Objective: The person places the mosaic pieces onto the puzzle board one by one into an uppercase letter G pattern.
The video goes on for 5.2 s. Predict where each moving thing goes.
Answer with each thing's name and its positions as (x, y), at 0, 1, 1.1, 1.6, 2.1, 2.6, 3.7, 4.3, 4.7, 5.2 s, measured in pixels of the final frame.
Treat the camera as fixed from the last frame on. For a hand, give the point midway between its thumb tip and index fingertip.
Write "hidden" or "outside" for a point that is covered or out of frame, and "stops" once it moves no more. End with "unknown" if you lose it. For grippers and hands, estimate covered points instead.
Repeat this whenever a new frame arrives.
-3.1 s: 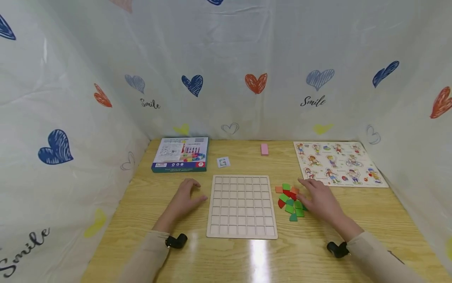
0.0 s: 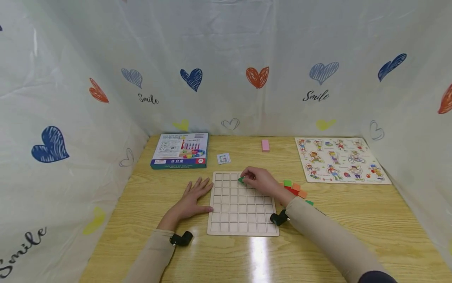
dark green quarter-circle tile: (242, 180) (226, 184) stops
light green square tile: (287, 183) (287, 183) (287, 183) (287, 183) hidden hidden (288, 185) (278, 181) (256, 182) (237, 183)
right hand: (240, 181) (223, 185) (223, 185) (228, 182) (256, 179) (282, 179) (288, 186) (276, 180) (255, 181) (235, 183)

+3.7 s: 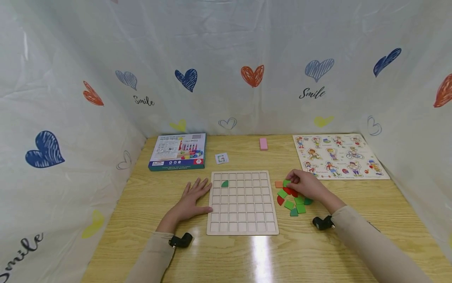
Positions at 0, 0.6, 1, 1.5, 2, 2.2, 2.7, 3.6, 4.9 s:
light green square tile: (286, 183) (276, 179) (254, 181) (235, 183) stops
orange square tile: (279, 185) (279, 185) (279, 185) (279, 185) (279, 185) (279, 185) (279, 185) (277, 184) (259, 180)
right hand: (286, 184) (275, 179) (253, 180) (233, 182) (229, 183) (230, 184) (237, 183) (276, 182) (257, 179)

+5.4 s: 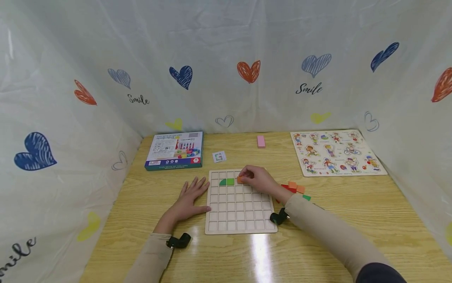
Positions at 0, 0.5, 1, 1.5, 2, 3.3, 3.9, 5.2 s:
dark green quarter-circle tile: (307, 197) (307, 197) (307, 197) (307, 197) (307, 197) (308, 195) (302, 185) (252, 179)
right hand: (238, 179) (235, 182) (238, 182) (264, 180) (292, 182) (307, 196) (300, 186) (249, 177)

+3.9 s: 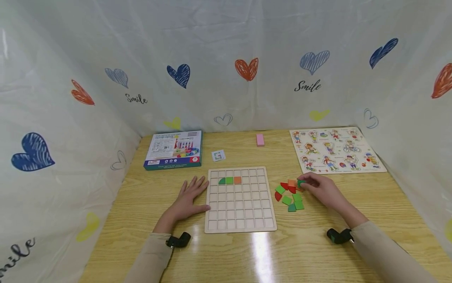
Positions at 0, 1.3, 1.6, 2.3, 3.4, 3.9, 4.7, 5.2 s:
dark green quarter-circle tile: (301, 183) (251, 177) (247, 179) stops
light green square tile: (280, 189) (280, 189) (280, 189) (280, 189) (280, 189) (280, 189) (278, 185) (258, 184)
right hand: (299, 184) (248, 175) (244, 177) (241, 180) (274, 182) (278, 189) (277, 185) (255, 183)

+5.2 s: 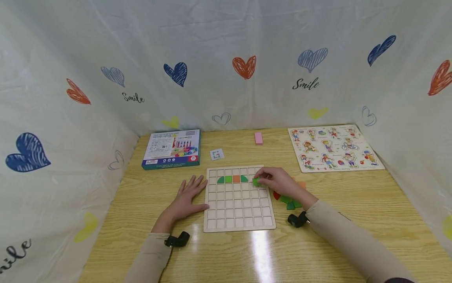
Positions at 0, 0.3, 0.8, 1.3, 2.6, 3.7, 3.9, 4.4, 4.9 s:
light green square tile: (256, 182) (239, 184) (223, 186) stops
right hand: (254, 181) (236, 183) (220, 187) (218, 189) (236, 186) (290, 179) (289, 180) (289, 180) (288, 176)

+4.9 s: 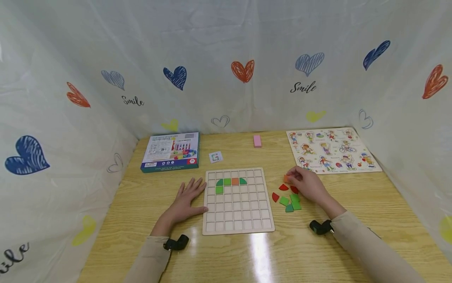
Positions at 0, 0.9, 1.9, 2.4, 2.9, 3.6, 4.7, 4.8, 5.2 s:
orange square tile: (287, 179) (247, 188) (218, 198) stops
light green square tile: (285, 201) (285, 201) (285, 201) (285, 201) (285, 201) (285, 201) (282, 196) (281, 194) (262, 196)
right hand: (286, 178) (245, 187) (215, 199) (217, 199) (235, 195) (277, 194) (281, 198) (280, 195) (260, 196)

